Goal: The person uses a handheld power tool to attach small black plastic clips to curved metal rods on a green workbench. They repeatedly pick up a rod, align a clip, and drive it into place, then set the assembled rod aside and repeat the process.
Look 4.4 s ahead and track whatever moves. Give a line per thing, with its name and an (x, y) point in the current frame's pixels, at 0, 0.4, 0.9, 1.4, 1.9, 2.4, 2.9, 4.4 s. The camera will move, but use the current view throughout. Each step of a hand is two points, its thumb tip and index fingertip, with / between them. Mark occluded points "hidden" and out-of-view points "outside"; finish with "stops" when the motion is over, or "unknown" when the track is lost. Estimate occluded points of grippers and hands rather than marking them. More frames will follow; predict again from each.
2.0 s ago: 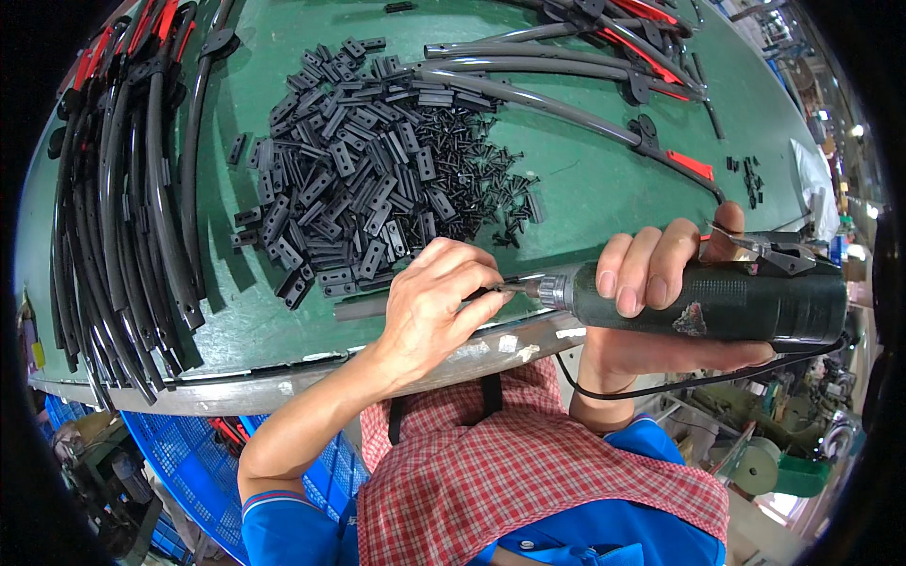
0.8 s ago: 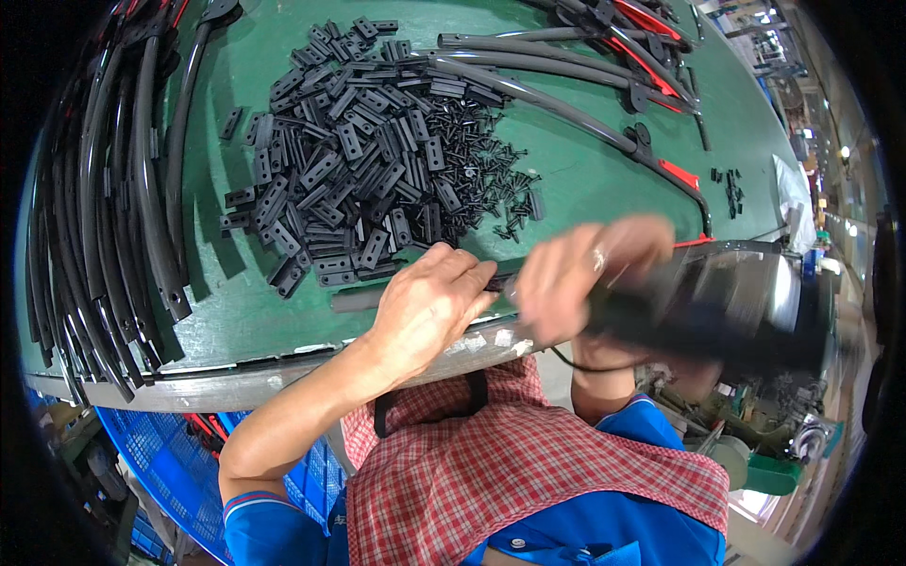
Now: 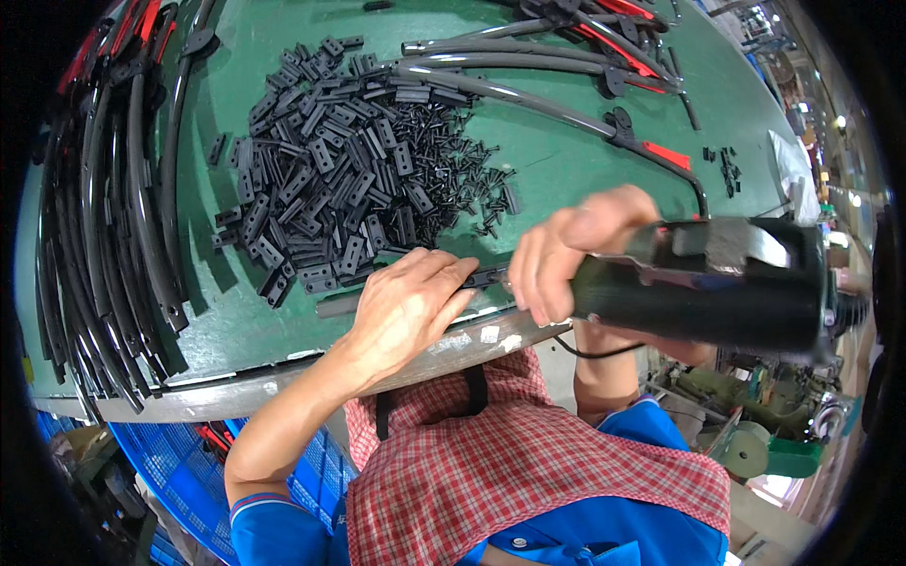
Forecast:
dark green electric screwdriver: (687, 287) (672, 293) (641, 271) (644, 261) (654, 271) (599, 267) (613, 266) (693, 214)
curved dark metal rod with red tab: (505, 276) (558, 256) (57, 138) hidden hidden hidden hidden hidden
curved dark metal rod with red tab: (573, 116) (573, 116) (573, 116) (598, 127) (638, 231) (602, 239) stops
left hand: (469, 297)/(469, 265) (480, 267)/(466, 264) (60, 219)/(57, 221) (491, 102)/(498, 77) (495, 269)/(503, 233) (467, 226)/(467, 206) (475, 206)/(473, 193) (491, 187)/(506, 184)
right hand: (731, 331)/(586, 171) (723, 296)/(670, 238) (683, 264)/(661, 226) (672, 262)/(652, 224) (681, 272)/(649, 221) (648, 258)/(583, 206) (661, 260)/(592, 207) (747, 250)/(713, 139)

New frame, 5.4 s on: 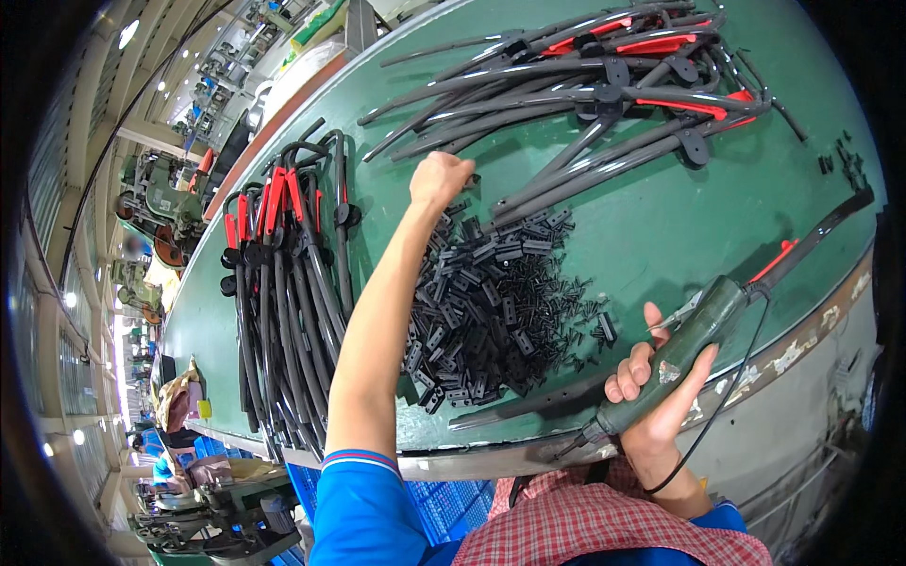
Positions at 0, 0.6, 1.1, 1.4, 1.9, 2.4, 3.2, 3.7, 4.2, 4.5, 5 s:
dark green electric screwdriver: (668, 361) (675, 366) (702, 383) (625, 476) (631, 386) (644, 400) (602, 400) (640, 426) (514, 465) (654, 372) (733, 364)
curved dark metal rod with red tab: (597, 385) (597, 385) (605, 384) (589, 387) (574, 388) (576, 383) (556, 393) (594, 378) (584, 384) (601, 378) (324, 294)
small black plastic clip: (471, 180) (514, 275) (559, 392) (560, 392) (559, 395) (552, 396) (540, 398) (543, 400) (558, 396) (567, 394) hidden
left hand: (466, 167)/(457, 175) (505, 359)/(504, 336) (552, 407)/(546, 387) (556, 408)/(548, 388) (558, 408)/(550, 393) (557, 409)/(544, 376) (503, 375)/(518, 364) (541, 410)/(536, 380) (554, 411)/(551, 386) (558, 409)/(554, 386) (341, 373)/(329, 343)
right hand: (717, 344)/(650, 311) (726, 338)/(654, 306) (777, 390)/(692, 289) outside/(645, 335) (717, 427)/(593, 274) (703, 484)/(640, 278) (671, 485)/(613, 280) (708, 523)/(653, 301) (532, 544)/(493, 393) (733, 364)/(653, 294) (772, 343)/(733, 306)

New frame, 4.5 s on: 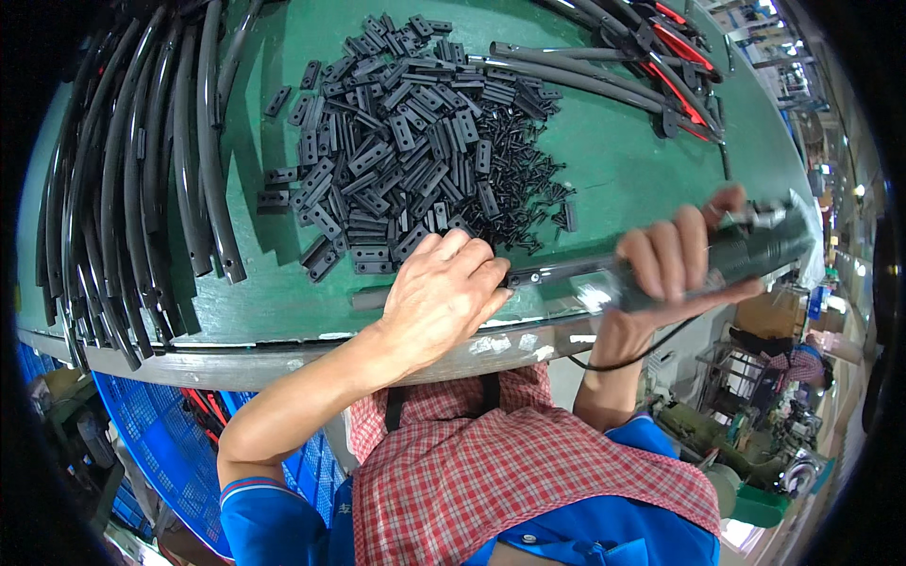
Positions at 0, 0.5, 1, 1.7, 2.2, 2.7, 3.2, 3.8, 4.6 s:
dark green electric screwdriver: (694, 266) (655, 297) (651, 285) (644, 283) (648, 292) (623, 287) (680, 278) (717, 265) (700, 263)
curved dark metal rod with red tab: (580, 266) outside hidden hidden hidden hidden hidden hidden hidden
curved dark metal rod with red tab: (612, 91) (612, 91) (612, 91) (627, 106) (580, 262) (584, 273) (584, 273) (584, 273) (574, 275)
left hand: (499, 296)/(502, 267) (208, 179)/(204, 118) unknown
right hand: (764, 276)/(740, 199) (694, 291)/(668, 248) (679, 281)/(656, 247) (666, 281)/(643, 249) (682, 290)/(642, 234) (668, 290)/(609, 228) (720, 293)/(673, 211) (772, 304)/(741, 197) (743, 285)/(718, 204)

